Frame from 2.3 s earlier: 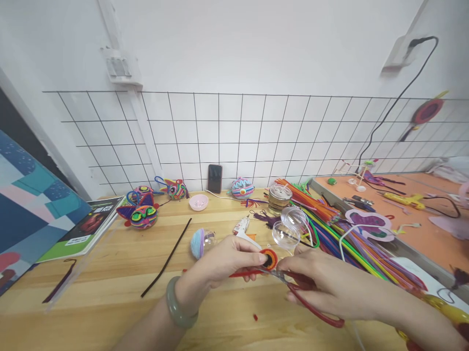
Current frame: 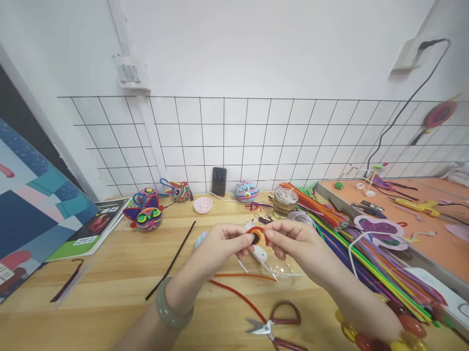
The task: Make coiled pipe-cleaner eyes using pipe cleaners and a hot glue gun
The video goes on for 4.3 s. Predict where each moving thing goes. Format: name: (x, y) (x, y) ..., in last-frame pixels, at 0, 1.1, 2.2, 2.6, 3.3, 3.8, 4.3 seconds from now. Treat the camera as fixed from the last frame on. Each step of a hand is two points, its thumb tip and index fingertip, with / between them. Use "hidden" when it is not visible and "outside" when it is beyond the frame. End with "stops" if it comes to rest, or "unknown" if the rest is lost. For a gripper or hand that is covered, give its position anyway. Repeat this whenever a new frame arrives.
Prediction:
black, orange and red pipe-cleaner coil: (256, 235) (247, 224) (248, 230) (249, 228) (250, 229) (247, 237) (246, 231)
left hand: (259, 237)/(258, 247) (249, 225)/(252, 233) (253, 225)/(253, 233) (250, 225)/(256, 234) (245, 220)/(258, 233) (253, 235)/(254, 238) (250, 225)/(250, 229)
right hand: (266, 233)/(262, 238) (254, 224)/(252, 228) (249, 229)/(252, 235) (252, 228)/(255, 233) (253, 229)/(256, 234) (249, 238)/(252, 243) (249, 232)/(248, 235)

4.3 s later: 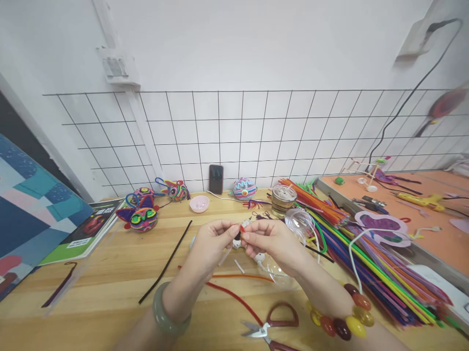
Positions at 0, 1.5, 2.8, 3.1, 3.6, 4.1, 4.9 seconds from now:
black, orange and red pipe-cleaner coil: (239, 233) (245, 239) (241, 235) (242, 238) (243, 241) (242, 237) (219, 223)
left hand: (243, 227)/(244, 230) (251, 233)/(252, 239) (248, 230)/(249, 238) (242, 225)/(248, 238) (246, 232)/(246, 242) (248, 234)/(245, 240) (225, 217)/(223, 221)
right hand: (242, 235)/(242, 237) (246, 241)/(249, 248) (245, 237)/(249, 251) (247, 240)/(252, 249) (248, 243)/(252, 252) (247, 240)/(250, 252) (249, 226)/(260, 247)

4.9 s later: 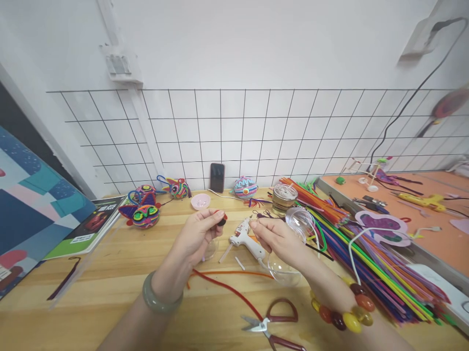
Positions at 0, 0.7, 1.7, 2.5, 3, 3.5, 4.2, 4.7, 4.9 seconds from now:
black, orange and red pipe-cleaner coil: (221, 219) (212, 213) (205, 209) (199, 207) (202, 208) stops
white hot glue gun: (248, 241) (242, 234) (291, 193) (251, 237) stops
left hand: (227, 214)/(225, 218) (216, 206)/(216, 210) (206, 202)/(208, 205) (201, 199)/(202, 202) (205, 200)/(206, 203) stops
right hand: (251, 223)/(262, 243) (248, 240)/(249, 236) (272, 207)/(266, 210) (242, 249)/(239, 249) (243, 248)/(243, 255) (242, 247)/(246, 258) stops

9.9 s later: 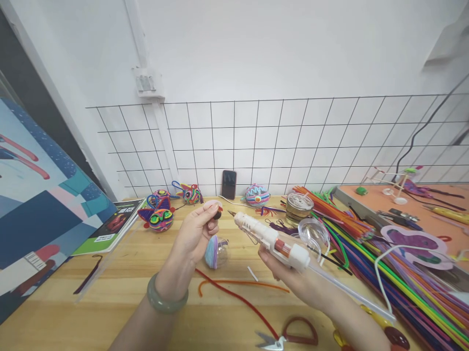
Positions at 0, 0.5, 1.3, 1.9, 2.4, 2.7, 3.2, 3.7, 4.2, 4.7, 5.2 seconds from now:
black, orange and red pipe-cleaner coil: (218, 213) (223, 217) (255, 257) (258, 264) stops
white hot glue gun: (273, 243) (253, 261) (271, 280) stops
left hand: (220, 206)/(221, 210) (227, 209)/(227, 212) (264, 251)/(261, 257) (268, 261)/(262, 264) (269, 261)/(263, 265) (270, 263)/(264, 266) (268, 266)/(262, 267) stops
right hand: (262, 249)/(271, 261) (266, 274)/(262, 264) (265, 257)/(262, 252) (265, 268)/(265, 261) (266, 267)/(265, 260) (265, 268)/(266, 262) stops

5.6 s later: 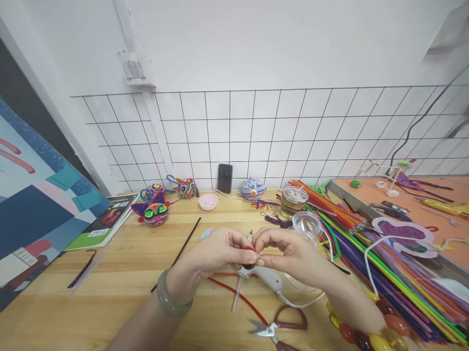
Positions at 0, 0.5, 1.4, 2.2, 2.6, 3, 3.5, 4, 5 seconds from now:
black, orange and red pipe-cleaner coil: (248, 257) (249, 257) (248, 256) (250, 266) (252, 256) (255, 241) (255, 240) (256, 237) (255, 235)
left hand: (260, 261)/(256, 261) (260, 260)/(255, 262) (258, 258)/(254, 260) (263, 273)/(262, 273) (253, 238)/(257, 249) (252, 237)/(255, 238) (254, 240)/(252, 241) (253, 239)/(251, 241) (252, 236)/(250, 239)
right hand: (256, 262)/(257, 257) (256, 261)/(257, 258) (255, 261)/(256, 257) (258, 271)/(244, 268) (261, 264)/(247, 251) (261, 250)/(255, 240) (262, 248)/(254, 237) (262, 246)/(253, 234) (264, 243)/(257, 221)

